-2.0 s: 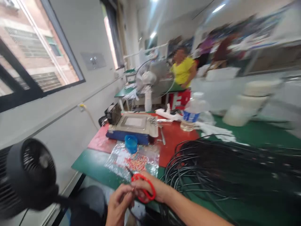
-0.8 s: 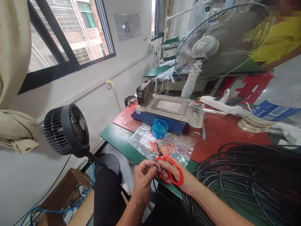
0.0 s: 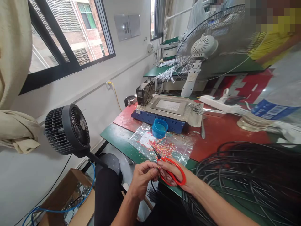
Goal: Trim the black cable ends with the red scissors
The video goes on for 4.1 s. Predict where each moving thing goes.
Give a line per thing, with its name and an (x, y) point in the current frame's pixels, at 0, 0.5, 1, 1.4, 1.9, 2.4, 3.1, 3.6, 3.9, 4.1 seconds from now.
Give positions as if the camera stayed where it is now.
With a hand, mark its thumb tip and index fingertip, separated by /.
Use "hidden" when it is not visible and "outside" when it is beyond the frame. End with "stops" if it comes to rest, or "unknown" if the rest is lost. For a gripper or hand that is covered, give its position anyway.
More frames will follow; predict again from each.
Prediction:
red-handled scissors: (168, 168) (167, 166) (167, 166) (166, 165) (166, 164) (169, 159) (166, 162) stops
left hand: (158, 169)/(160, 171) (156, 167)/(158, 167) (157, 168)/(158, 168) (156, 167)/(157, 165) (156, 166)/(155, 162) (153, 164)/(154, 160) (154, 165)/(154, 159) (154, 165)/(152, 159) (155, 166)/(155, 163) (155, 166)/(156, 165)
right hand: (157, 160)/(166, 178) (158, 160)/(161, 173) (158, 160)/(162, 173) (156, 159)/(163, 174) (155, 160)/(162, 170) (160, 152)/(159, 159) (154, 159)/(162, 169) (155, 159)/(160, 168) (156, 156)/(162, 169) (156, 158)/(162, 170)

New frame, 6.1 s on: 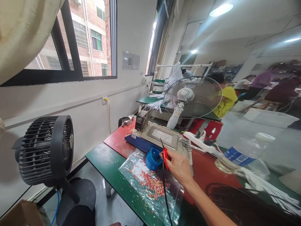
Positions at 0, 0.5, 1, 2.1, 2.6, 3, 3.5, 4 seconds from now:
red-handled scissors: (166, 157) (178, 142) (174, 130) (170, 131) stops
single black cable: (164, 185) (180, 170) (179, 156) (175, 156) stops
right hand: (162, 152)/(165, 161) (172, 138)/(172, 144) (169, 128)/(171, 131) (166, 129)/(169, 134) stops

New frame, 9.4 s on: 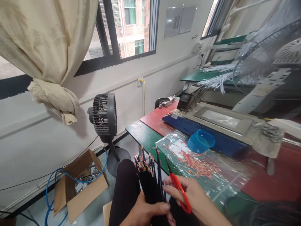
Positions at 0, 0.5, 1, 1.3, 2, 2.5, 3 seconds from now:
red-handled scissors: (177, 186) (195, 190) (203, 192) (211, 183) (203, 198) (204, 191) (219, 191)
single black cable: (159, 173) (158, 168) (175, 167) (173, 163) (175, 157) (179, 154) (189, 163)
bundle of black cables: (149, 185) (155, 182) (166, 177) (163, 174) (165, 167) (168, 163) (177, 174)
left hand: (171, 208)/(173, 209) (180, 205)/(173, 198) (188, 194)/(186, 190) (181, 182)/(180, 184) (183, 175)/(181, 176) (188, 169)/(182, 171) (202, 190)/(197, 188)
right hand: (162, 184)/(165, 188) (176, 192)/(182, 195) (183, 187)/(187, 196) (192, 176)/(190, 184) (189, 195)/(202, 202) (191, 187)/(213, 199) (202, 177)/(201, 193)

